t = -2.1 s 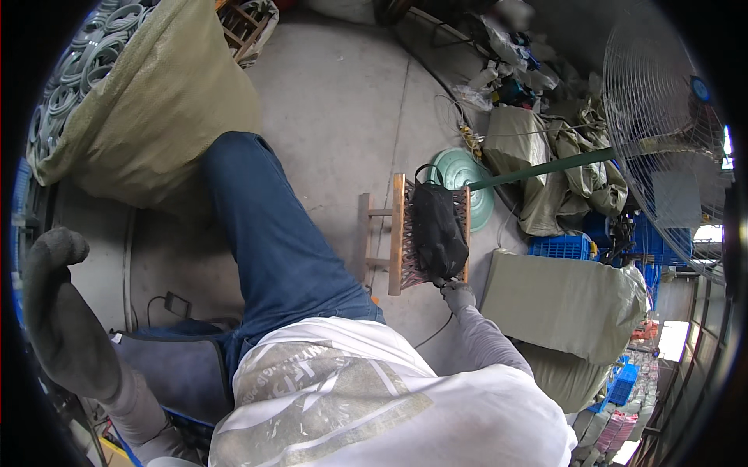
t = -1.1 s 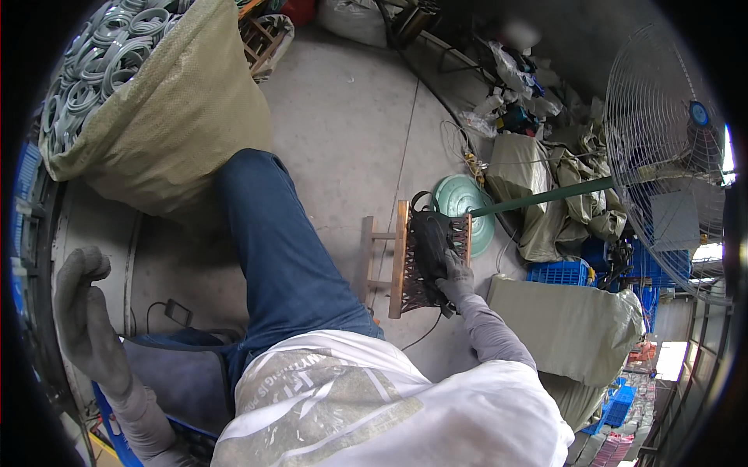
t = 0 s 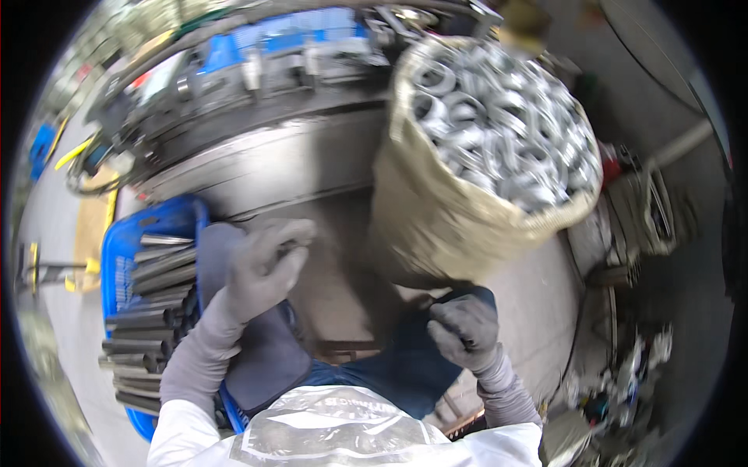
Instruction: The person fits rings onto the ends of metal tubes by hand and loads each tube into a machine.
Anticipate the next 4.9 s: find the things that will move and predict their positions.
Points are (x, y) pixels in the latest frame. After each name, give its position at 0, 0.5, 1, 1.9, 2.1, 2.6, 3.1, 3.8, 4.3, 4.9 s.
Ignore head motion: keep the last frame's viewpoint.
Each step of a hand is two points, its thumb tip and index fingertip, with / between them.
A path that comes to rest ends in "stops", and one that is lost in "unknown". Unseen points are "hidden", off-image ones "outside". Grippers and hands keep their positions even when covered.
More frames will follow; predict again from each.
light grey ring: hidden hidden hidden hidden (491, 56) (438, 142) (365, 260) (386, 261) (521, 246) (519, 237)
left hand: (300, 248)/(310, 225) (319, 255)/(325, 240) (320, 249)/(326, 236) (310, 252)/(315, 240) (316, 251)/(320, 239) (322, 255)/(325, 238) (188, 297)/(183, 279) (135, 337)/(123, 294) (407, 239)/(384, 187) (430, 227)/(394, 173)
right hand: (432, 324)/(437, 311) (357, 278)/(354, 267) outside/(560, 0) (521, 70)/(534, 49) (491, 56)/(504, 49) (546, 70)/(535, 51) (356, 252)/(352, 238) (394, 237)/(373, 234) (503, 240)/(512, 240) (495, 230)/(513, 233)

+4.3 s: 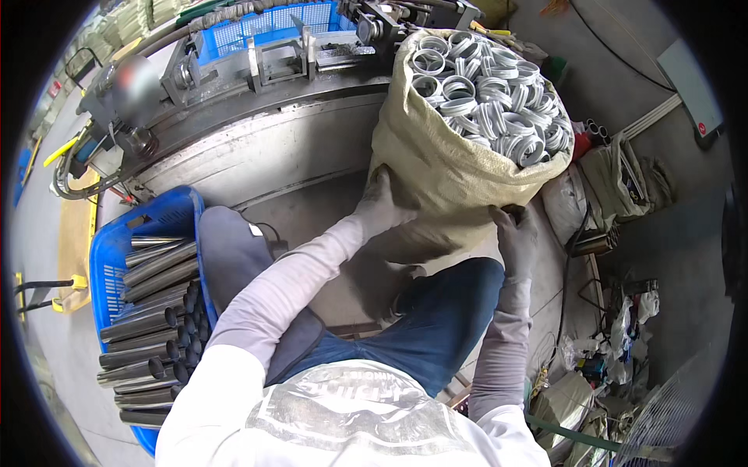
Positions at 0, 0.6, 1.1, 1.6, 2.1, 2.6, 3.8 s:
metal tube: hidden hidden hidden hidden hidden (133, 369) (265, 258)
light grey ring: (512, 214) (508, 207) (512, 204) (506, 200) (399, 226) (393, 216) (348, 229)
left hand: (406, 218)/(380, 172) (426, 206)/(389, 158) (431, 204)/(395, 156) (430, 196)/(397, 152) (328, 234)/(308, 199) (139, 377)/(128, 347) (295, 262)/(289, 239)
right hand: (496, 208)/(503, 209) (487, 202)/(503, 204) (490, 197)/(506, 200) (492, 196)/(508, 197) (406, 201)/(383, 205) (397, 192)/(375, 193) (357, 209)/(344, 204)

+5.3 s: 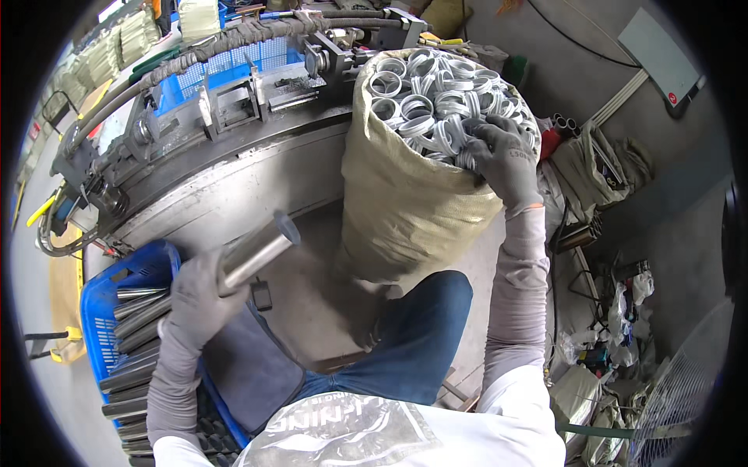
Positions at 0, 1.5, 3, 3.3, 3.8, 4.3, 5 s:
metal tube: (222, 278) (241, 297) (255, 274) (239, 279) (225, 86) (228, 91) hidden
light grey ring: hidden (168, 329) hidden hidden (140, 131) (151, 130) hidden
light grey ring: (477, 147) (323, 262) (342, 233) (318, 241) (315, 60) (304, 70) hidden
left hand: (238, 284)/(226, 251) (272, 298)/(258, 280) (261, 296)/(261, 247) (244, 300)/(250, 253) (240, 99)/(238, 68) (238, 97)/(240, 71) (300, 288)/(297, 275)
right hand: (477, 142)/(476, 124) (322, 245)/(311, 246) (361, 224)/(336, 203) (333, 265)/(320, 209) (337, 252)/(340, 232) (336, 264)/(336, 248) (352, 257)/(351, 249)

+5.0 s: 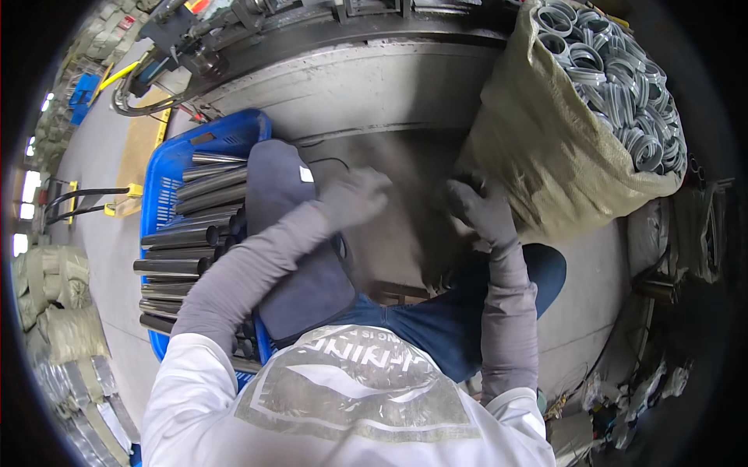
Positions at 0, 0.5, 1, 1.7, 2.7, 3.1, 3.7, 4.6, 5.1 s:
pile of metal tubes: (193, 245) (193, 245) (193, 245) (193, 245) (193, 245) (212, 278) (208, 254) (214, 267) (201, 253)
right hand: (453, 184)/(453, 176) (427, 154)/(430, 140) (436, 155)/(437, 141) (460, 173)/(456, 164) (468, 185)/(466, 179) (459, 182)/(457, 178) (456, 187)/(455, 177) (441, 178)/(437, 171) (442, 178)/(438, 167)

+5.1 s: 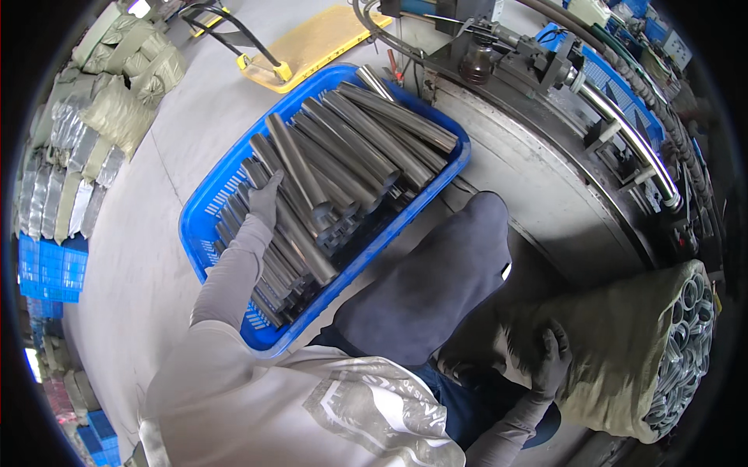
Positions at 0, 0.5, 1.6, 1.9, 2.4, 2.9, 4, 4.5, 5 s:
metal tube: (292, 228) (323, 187) (529, 280) (512, 275) (526, 279) (529, 282) (613, 285) (546, 295) (539, 296)
light grey ring: hidden hidden (674, 384) hidden (602, 353) (585, 336) hidden (464, 225) (470, 222)
light grey ring: hidden hidden hidden hidden hidden hidden (687, 361) (640, 363) (589, 344)
pile of metal tubes: (321, 187) (328, 179) (403, 183) stops
left hand: (280, 171)/(269, 179) (301, 161)/(293, 154) (498, 282)/(531, 255) (493, 286)/(516, 260) (496, 285)/(527, 256) (501, 298)/(519, 267) (557, 260)/(589, 225) (514, 291)/(543, 269) (511, 296)/(533, 282)
right hand: (548, 332)/(550, 321) (545, 340)/(545, 331) (669, 379)/(678, 374) (683, 392)/(686, 390) (585, 335)/(603, 321) (587, 321)/(570, 303) (668, 365)/(690, 361) (649, 364)/(660, 352) (597, 344)/(589, 328)

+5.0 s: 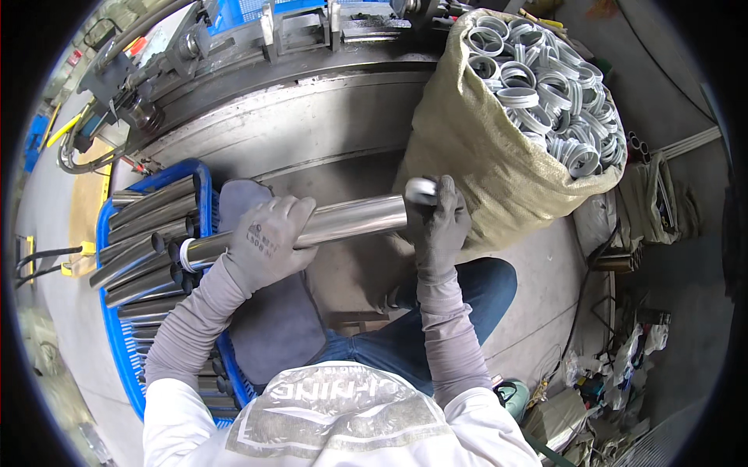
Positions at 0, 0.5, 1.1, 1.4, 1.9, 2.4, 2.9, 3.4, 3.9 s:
metal tube: (296, 230) (296, 232) (298, 210) (291, 25) (298, 12) (305, 12) stops
metal tube: hidden hidden hidden hidden hidden (118, 254) (130, 261) (253, 251) (279, 243)
light grey ring: (188, 255) (187, 251) (187, 225) (174, 82) (197, 42) (217, 34) stops
light grey ring: (422, 191) (407, 217) (419, 200) (415, 7) (388, 4) (398, 4) (398, 4) (398, 4) hidden
light grey ring: hidden hidden hidden hidden hidden hidden (421, 184) (388, 200) (380, 224)
left hand: (310, 238)/(310, 210) (317, 242)/(311, 211) (309, 222)/(312, 175) (296, 50)/(301, 11) (298, 24)/outside (161, 199)/(152, 173) (145, 259)/(141, 227) (268, 254)/(268, 224) (310, 245)/(306, 221)
right hand: (434, 181)/(416, 177) (403, 204)/(385, 198) (397, 192)/(415, 167) (428, 186)/(418, 173) (416, 219)/(422, 191) (579, 127)/(580, 114) (436, 175)/(420, 146) (405, 192)/(389, 180) (390, 205)/(362, 194)

